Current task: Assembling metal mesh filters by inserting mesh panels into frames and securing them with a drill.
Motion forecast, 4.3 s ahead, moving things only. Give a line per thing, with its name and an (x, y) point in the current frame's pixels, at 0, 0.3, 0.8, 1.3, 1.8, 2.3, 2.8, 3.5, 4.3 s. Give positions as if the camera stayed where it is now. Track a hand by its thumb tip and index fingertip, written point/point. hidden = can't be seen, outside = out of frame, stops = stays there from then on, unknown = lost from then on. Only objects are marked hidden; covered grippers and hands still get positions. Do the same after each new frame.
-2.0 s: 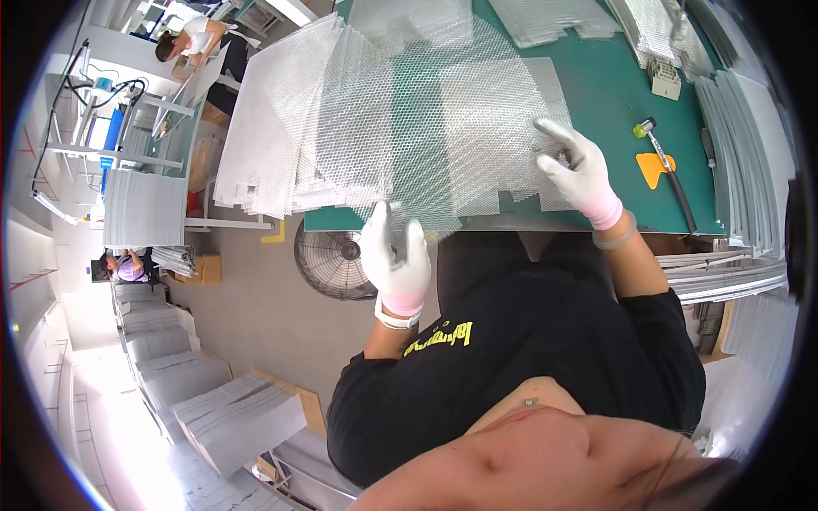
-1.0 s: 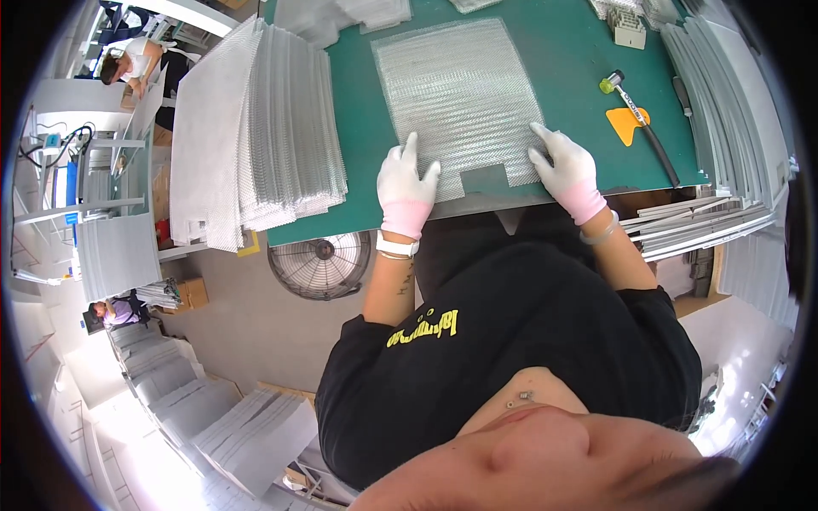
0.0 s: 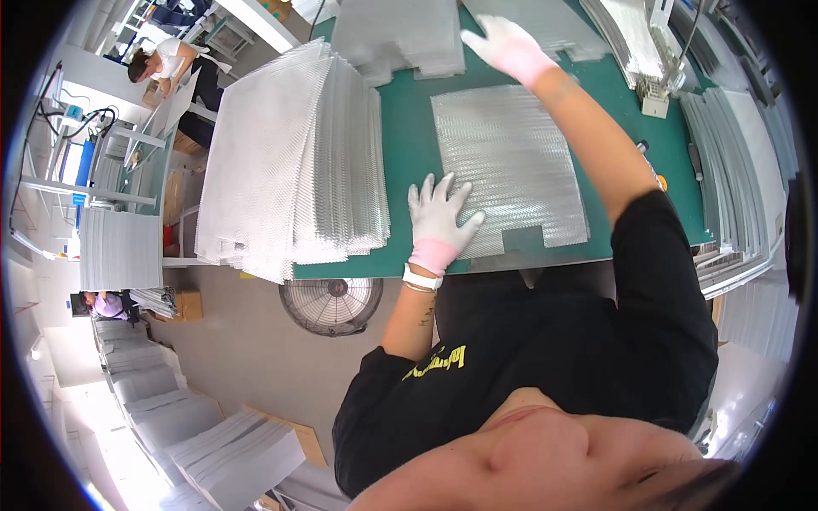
notched fine metal mesh sheet: (400, 31) (387, 30) (383, 11) (521, 172) (509, 166) (505, 167) (515, 166) (515, 166) hidden
left hand: (478, 216)/(465, 185) (479, 217)/(466, 187) (472, 216)/(462, 185) (414, 225)/(417, 192) (474, 222)/(430, 187) (473, 224)/(432, 191) (468, 230)/(453, 192) (508, 217)/(506, 184) (482, 218)/(440, 179)
right hand: (462, 40)/(474, 27) (427, 19)/(449, 16) outside (582, 158)/(579, 138) (560, 187)/(577, 148) (554, 192)/(564, 159) (609, 78)/(623, 70) (657, 66)/(681, 62) (567, 204)/(586, 151)

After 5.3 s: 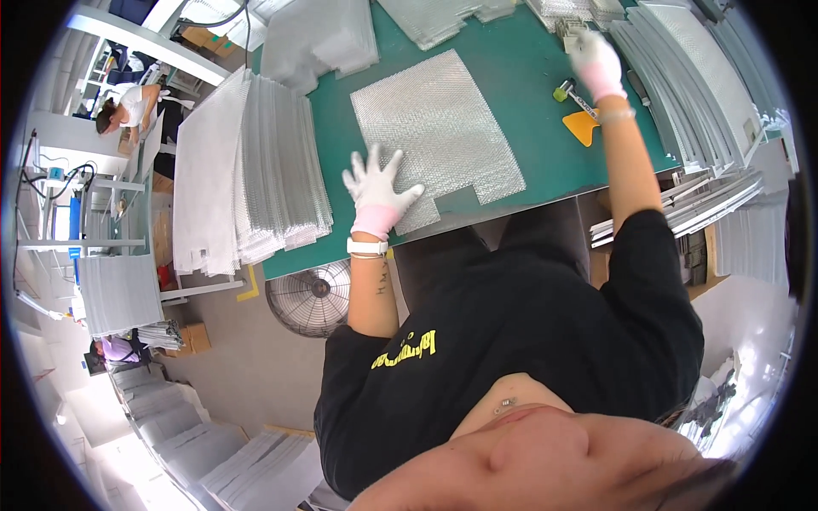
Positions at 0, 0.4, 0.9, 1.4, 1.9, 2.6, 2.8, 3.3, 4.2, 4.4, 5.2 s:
notched shiny metal mesh panel: (436, 138) (436, 138) (448, 140) (448, 150) (448, 160) (449, 165) (450, 164) (447, 165) (471, 186) (467, 190) (470, 131)
gray plastic filter latch: hidden hidden (589, 48) (487, 237) (478, 235) (479, 239) (476, 238) (476, 242) (526, 238) (527, 230) (507, 187)
left hand: (415, 186)/(387, 149) (471, 231)/(446, 197) (450, 217)/(459, 215) (450, 228)/(460, 221) (445, 236)/(453, 232) (452, 241)/(462, 236) (467, 239)/(477, 239) (460, 244)/(473, 241) (523, 222)/(524, 185) (514, 218)/(516, 183) (495, 202)/(493, 166)
right hand: (566, 59)/(566, 45) (592, 57)/(582, 34) (583, 65)/(588, 57) (493, 235)/(484, 233) (484, 230)/(479, 228) (481, 238)/(477, 239) (498, 221)/(492, 223) (501, 216)/(501, 233) (539, 215)/(525, 218) (528, 214)/(517, 217) (598, 229)/(598, 228)

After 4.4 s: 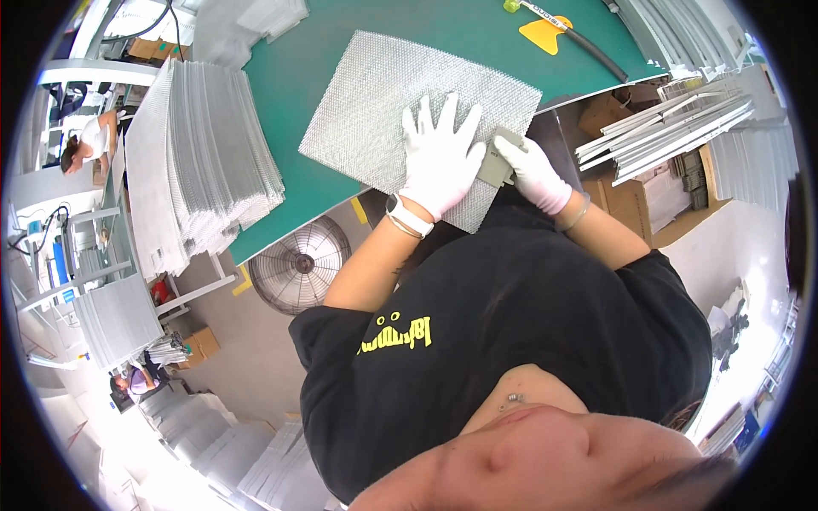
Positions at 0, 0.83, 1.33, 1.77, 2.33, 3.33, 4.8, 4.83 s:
notched shiny metal mesh panel: (419, 124) (407, 57) (373, 59) (373, 59) (373, 59) (384, 91) (358, 49) (360, 51)
gray plastic filter latch: (498, 157) (464, 111) (413, 107) (413, 107) (413, 107) (383, 148) (385, 94) (386, 94)
aluminum filter frame strip: hidden hidden (660, 129) (459, 112) (574, 150) (554, 154) (539, 187) (539, 188)
left hand: (481, 146)/(475, 107) (454, 132)/(444, 92) (524, 181)/(530, 164) (374, 143)/(406, 111) (398, 172)/(422, 182) (428, 126)/(453, 111) (443, 52)/(447, 45) (444, 53)/(448, 45)
right hand: (497, 140)/(486, 145) (583, 151)/(583, 150) (585, 139)/(580, 133) (582, 134)/(542, 124) outside (523, 99)/(518, 57) (501, 123)/(494, 84) (501, 123)/(495, 84)

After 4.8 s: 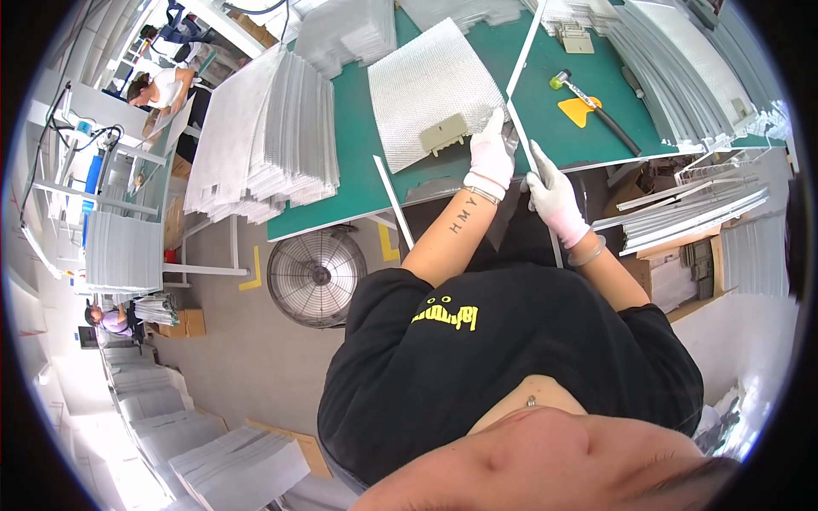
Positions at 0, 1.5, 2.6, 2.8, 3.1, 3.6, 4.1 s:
notched shiny metal mesh panel: (432, 93) (422, 99) outside outside outside (364, 30) (421, 96)
gray plastic filter latch: (444, 133) (433, 133) (387, 40) (394, 43) (411, 82) (417, 102) (437, 145)
aluminum filter frame strip: (552, 236) (475, 219) (408, 99) (409, 93) (418, 95) (398, 84) (427, 117)
left hand: (495, 110)/(500, 106) (370, 158)/(376, 139) (306, 77)/(302, 78) (315, 79)/(309, 90) (349, 115)/(343, 114) (309, 86)/(302, 99) (365, 145)/(360, 138)
right hand: (530, 175)/(530, 143) (483, 107)/(485, 110) (471, 3)/outside (479, 10)/(500, 19) (485, 57)/(479, 43) (476, 13)/(478, 4) (499, 97)/(494, 79)

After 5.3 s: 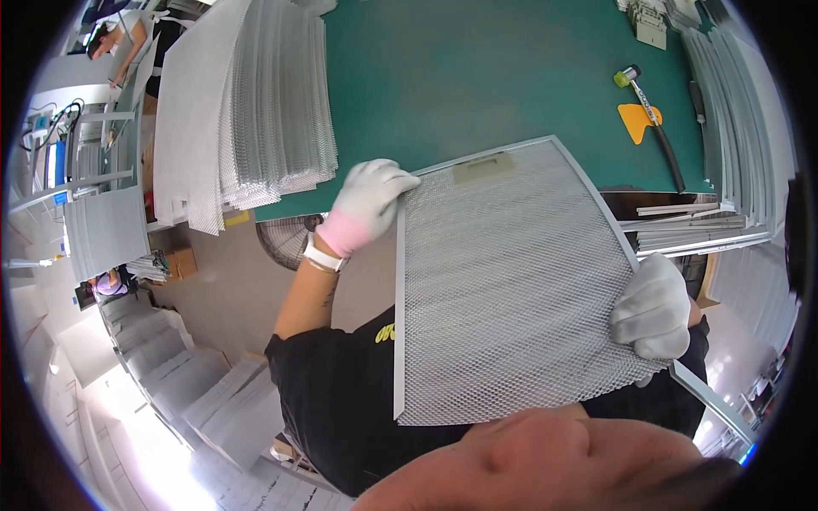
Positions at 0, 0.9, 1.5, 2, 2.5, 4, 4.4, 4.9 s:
notched shiny metal mesh panel: (514, 284) (518, 141) (509, 278) (468, 81) (469, 147) (457, 82) (643, 148) (447, 76)
gray plastic filter latch: (483, 167) (479, 165) (474, 163) (493, 183) (494, 218) (486, 171) (435, 139) (354, 97)
aluminum filter frame strip: (514, 281) (524, 151) (508, 276) (468, 77) (462, 135) (457, 78) (655, 138) (465, 71)
mallet with green tip and black handle: (653, 121) (653, 121) (653, 121) (653, 121) (653, 121) (653, 121) (661, 111) (779, 144)
left hand: (398, 198)/(421, 179) (272, 276)/(286, 211) (387, 345)/(372, 321) (291, 71)/(279, 63) (315, 116)/(302, 93) (262, 109)/(216, 94) (566, 80)/(672, 46) (644, 86)/(647, 12)
right hand: (632, 339)/(647, 326) (661, 66)/(641, 54) (669, 268)/(654, 260) outside (584, 89)/(550, 51) (728, 92)/(730, 57) (659, 144)/(666, 126) (764, 212)/(781, 148)

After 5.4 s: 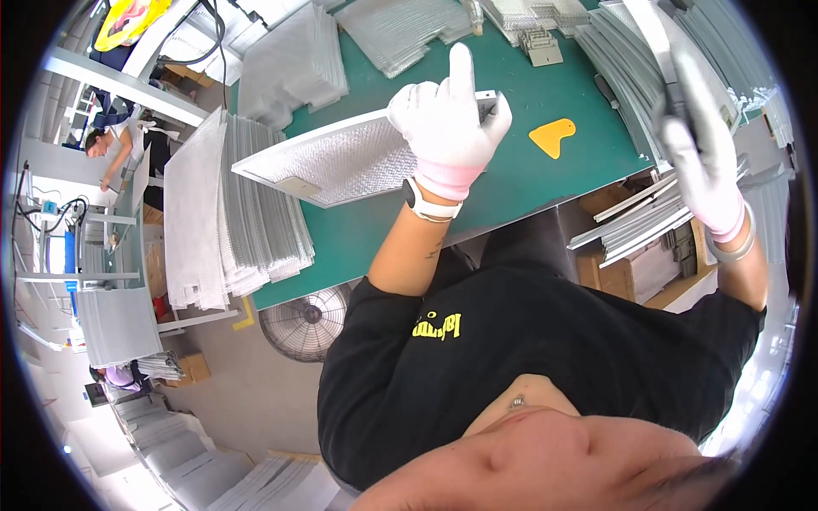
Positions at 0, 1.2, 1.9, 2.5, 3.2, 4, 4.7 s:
notched shiny metal mesh panel: (351, 158) (359, 129) (360, 151) (396, 188) (421, 215) (510, 262) hidden
gray plastic filter latch: (298, 185) (303, 142) hidden hidden (363, 175) hidden hidden
aluminum filter frame strip: (364, 153) (370, 126) (360, 153) (396, 189) (421, 215) (496, 246) (526, 261)
mallet with green tip and black handle: (665, 64) (586, 192) stops
orange drill with gray screw feeder: hidden hidden (349, 23) (348, 80) (464, 63) (382, 169) (415, 216)
left hand: (497, 93)/(465, 43) (500, 88)/(488, 90) (506, 98)/(492, 95) (498, 113)/(489, 110) (435, 311)/(428, 307) (477, 249)/(461, 240) (503, 264)/(501, 243)

